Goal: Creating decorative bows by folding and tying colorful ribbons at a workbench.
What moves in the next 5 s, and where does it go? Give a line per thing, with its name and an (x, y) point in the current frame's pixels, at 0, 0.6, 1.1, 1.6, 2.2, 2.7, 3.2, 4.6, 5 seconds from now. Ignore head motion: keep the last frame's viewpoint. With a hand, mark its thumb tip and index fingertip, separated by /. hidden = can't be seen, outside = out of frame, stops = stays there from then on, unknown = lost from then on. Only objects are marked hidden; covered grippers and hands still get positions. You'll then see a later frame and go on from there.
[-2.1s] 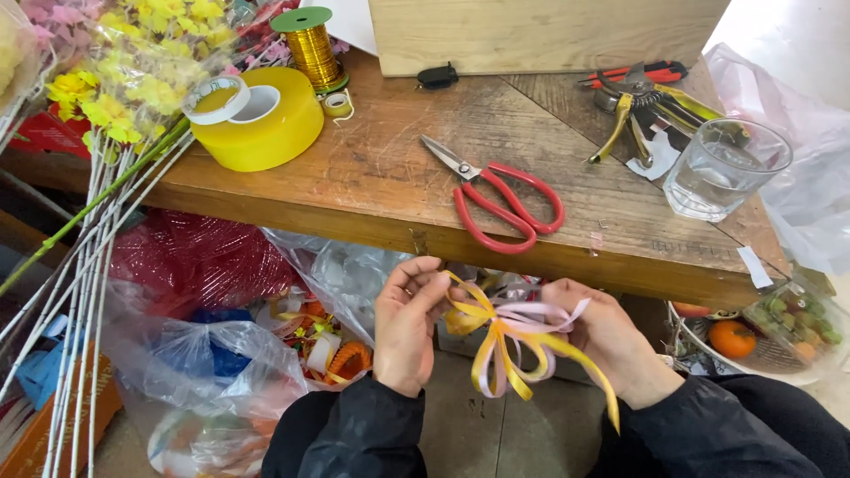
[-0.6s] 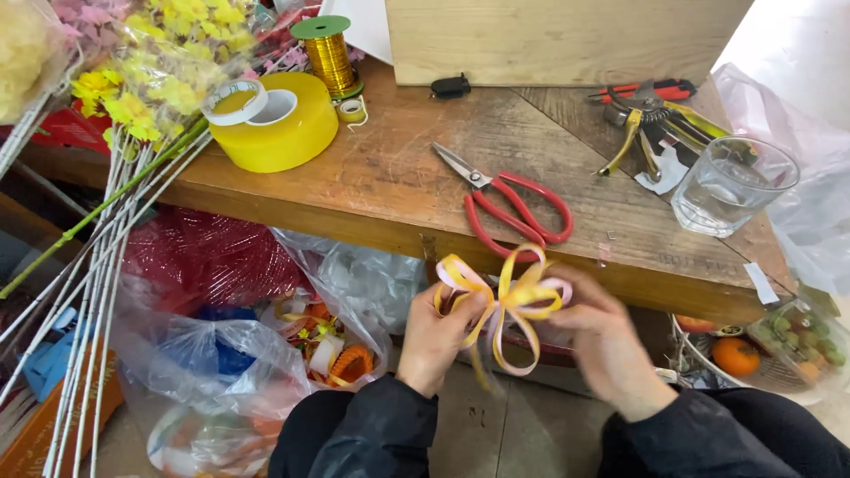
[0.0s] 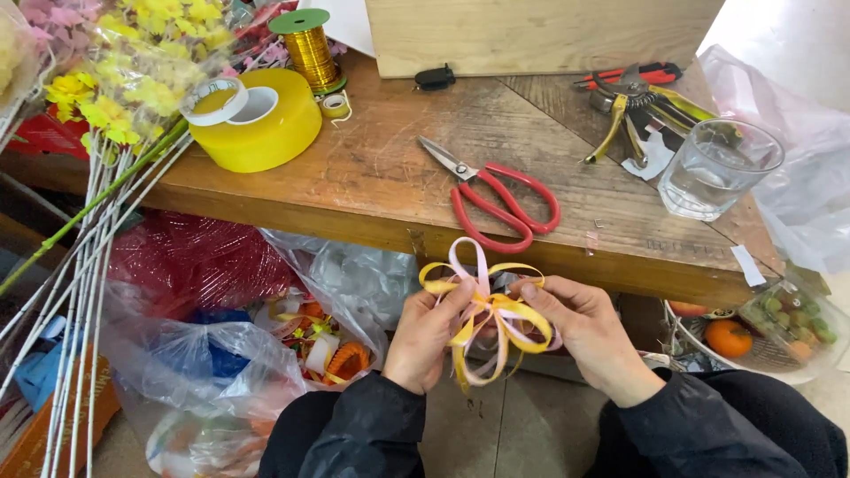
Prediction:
pink and yellow ribbon bow: (486, 305) (225, 357) outside outside outside outside outside hidden hidden
pink and yellow ribbon strands: hidden hidden hidden hidden hidden hidden hidden (473, 307) (496, 348)
left hand: (474, 287)/(484, 292) (198, 384)/(195, 369) outside outside/(179, 472) (293, 332)/(302, 318) (323, 372)/(316, 382) (337, 376)/(349, 365) (479, 265)/(477, 264) (523, 340)/(521, 347)

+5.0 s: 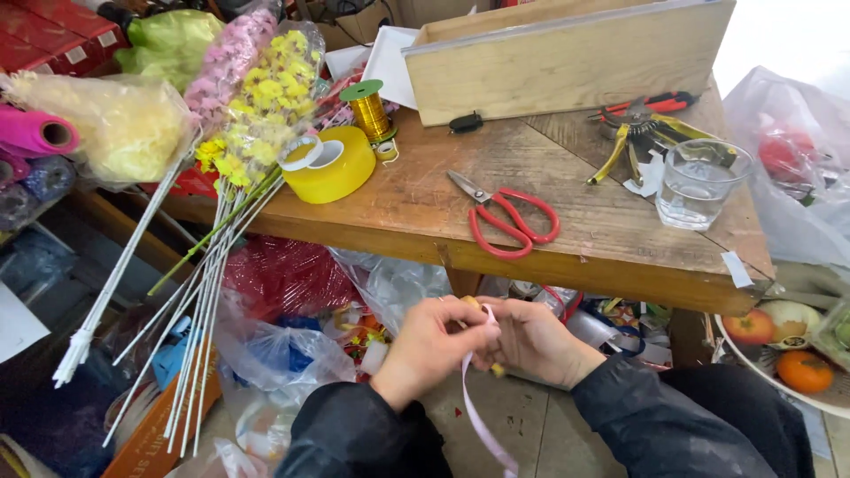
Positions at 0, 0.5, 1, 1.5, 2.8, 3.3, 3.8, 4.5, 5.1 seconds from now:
pink and yellow ribbon strands: (478, 340) (519, 330) (558, 366) (592, 392) (588, 413) (558, 349) (506, 291) (512, 267) (501, 279)
left hand: (496, 331)/(494, 337) (487, 366)/(491, 373) (509, 354)/(546, 351) (574, 401)/(606, 398) (565, 412)/(589, 390) (433, 310)/(451, 299) (488, 244)/(515, 250) (486, 257)/(504, 251) (488, 266)/(487, 278)
right hand: (485, 310)/(458, 320) (525, 291)/(492, 313) (561, 344)/(529, 363) (612, 386)/(576, 368) (632, 440)/(605, 436) (763, 437)/(749, 437) (543, 278)/(517, 266) (535, 266)/(525, 265) (513, 297)/(504, 287)

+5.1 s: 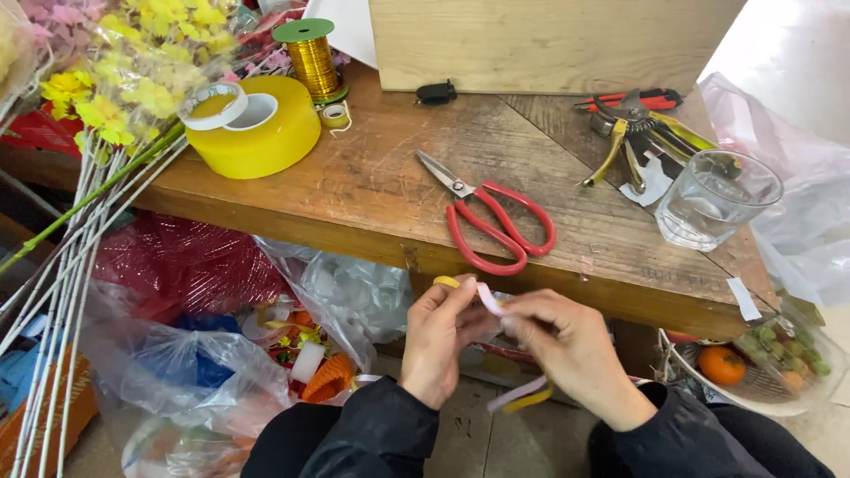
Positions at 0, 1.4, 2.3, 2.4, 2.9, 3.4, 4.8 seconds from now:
pink and yellow ribbon strands: (489, 300) (492, 322) (533, 365) (537, 366) (570, 353) (510, 336) (530, 344)
left hand: (472, 282)/(470, 296) (456, 315)/(443, 342) (523, 371)/(522, 377) (522, 375)/(526, 382) (510, 379)/(513, 384) (488, 350)/(495, 348) (515, 358)/(527, 354)
right hand: (504, 324)/(493, 310) (525, 338)/(515, 318) (557, 348)/(550, 338) (567, 345)/(557, 333) (650, 309)/(643, 294) (607, 329)/(591, 306) (556, 320)/(548, 308)

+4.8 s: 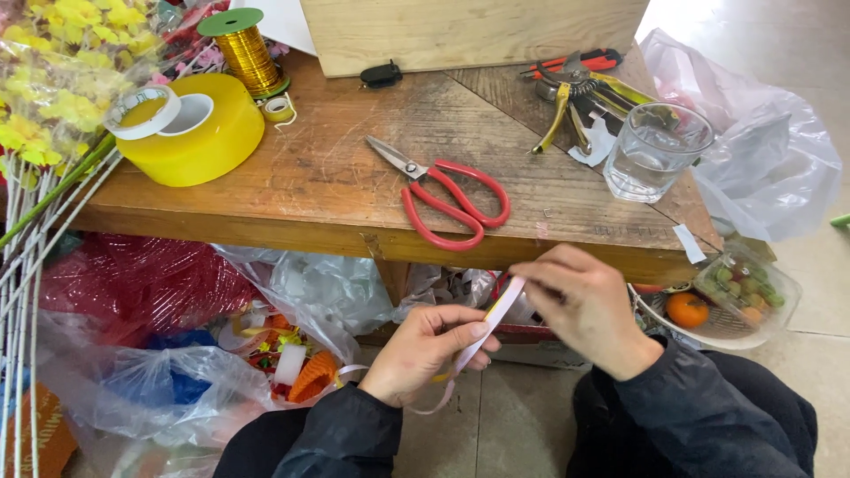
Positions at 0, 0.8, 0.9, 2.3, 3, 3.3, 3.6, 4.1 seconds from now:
pink and yellow ribbon strands: (497, 312) (511, 309) (512, 309) (490, 292) (506, 303) (505, 316) (503, 315) (488, 298)
left hand: (483, 328)/(496, 322) (493, 328)/(502, 311) (494, 327)/(501, 308) (474, 312)/(485, 301) (490, 319)/(499, 304) (503, 331)/(510, 321) (501, 328)/(506, 327) (486, 311)/(493, 308)
right hand: (519, 285)/(510, 274) (523, 283)/(508, 279) (519, 284)/(505, 281) (512, 284)/(501, 271) (508, 287)/(497, 286) (497, 299)/(484, 297) (496, 297)/(481, 295) (483, 301)/(483, 297)

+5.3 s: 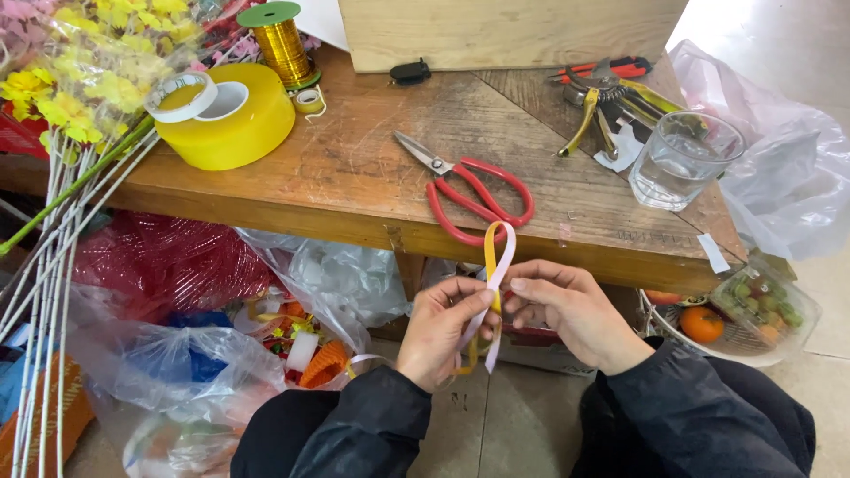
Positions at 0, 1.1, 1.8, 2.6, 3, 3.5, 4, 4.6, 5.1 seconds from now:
pink and yellow ribbon strands: (494, 283) (504, 303) (502, 308) (545, 279) (580, 282) (622, 320) (656, 416) (662, 426) (657, 423)
left hand: (494, 294)/(494, 290) (498, 314)/(499, 308) (499, 318)/(500, 311) (458, 285)/(456, 282) (486, 347)/(515, 345) (508, 345)/(543, 335) (515, 396)/(540, 398) (515, 394)/(526, 376) (516, 409)/(521, 407)
right hand: (509, 284)/(497, 279) (503, 312)/(495, 305) (501, 313)/(498, 305) (549, 268)/(544, 263) (613, 259)/(604, 261) (733, 285)/(732, 300) (798, 424)/(802, 431) (809, 447)/(814, 457) (805, 437)/(807, 435)

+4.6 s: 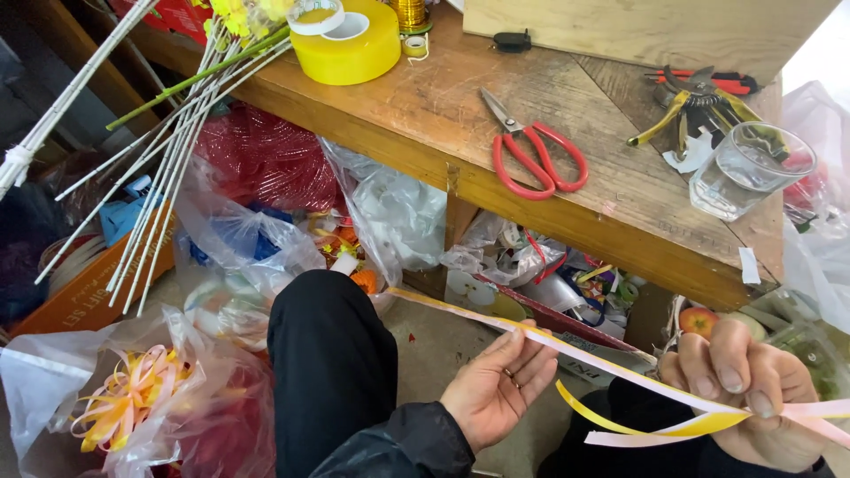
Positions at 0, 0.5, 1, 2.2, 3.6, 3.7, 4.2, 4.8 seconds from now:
pink and yellow ribbon strands: (637, 381) (634, 379) (632, 385) (548, 267) (526, 260) (526, 263) (527, 267) (533, 255)
left hand: (517, 334)/(531, 325) (513, 347)/(519, 347) (519, 347)/(520, 346) (516, 226)/(510, 211) (521, 265)/(531, 233) (521, 264)/(532, 233) (520, 267)/(535, 232) (504, 254)/(529, 236)
right hand: (758, 406)/(762, 419) (760, 401)/(765, 405) (747, 407)/(756, 417) (554, 253)/(552, 253) (518, 252)/(512, 248) (519, 256)/(513, 250) (519, 259)/(519, 255) (547, 264)/(538, 262)

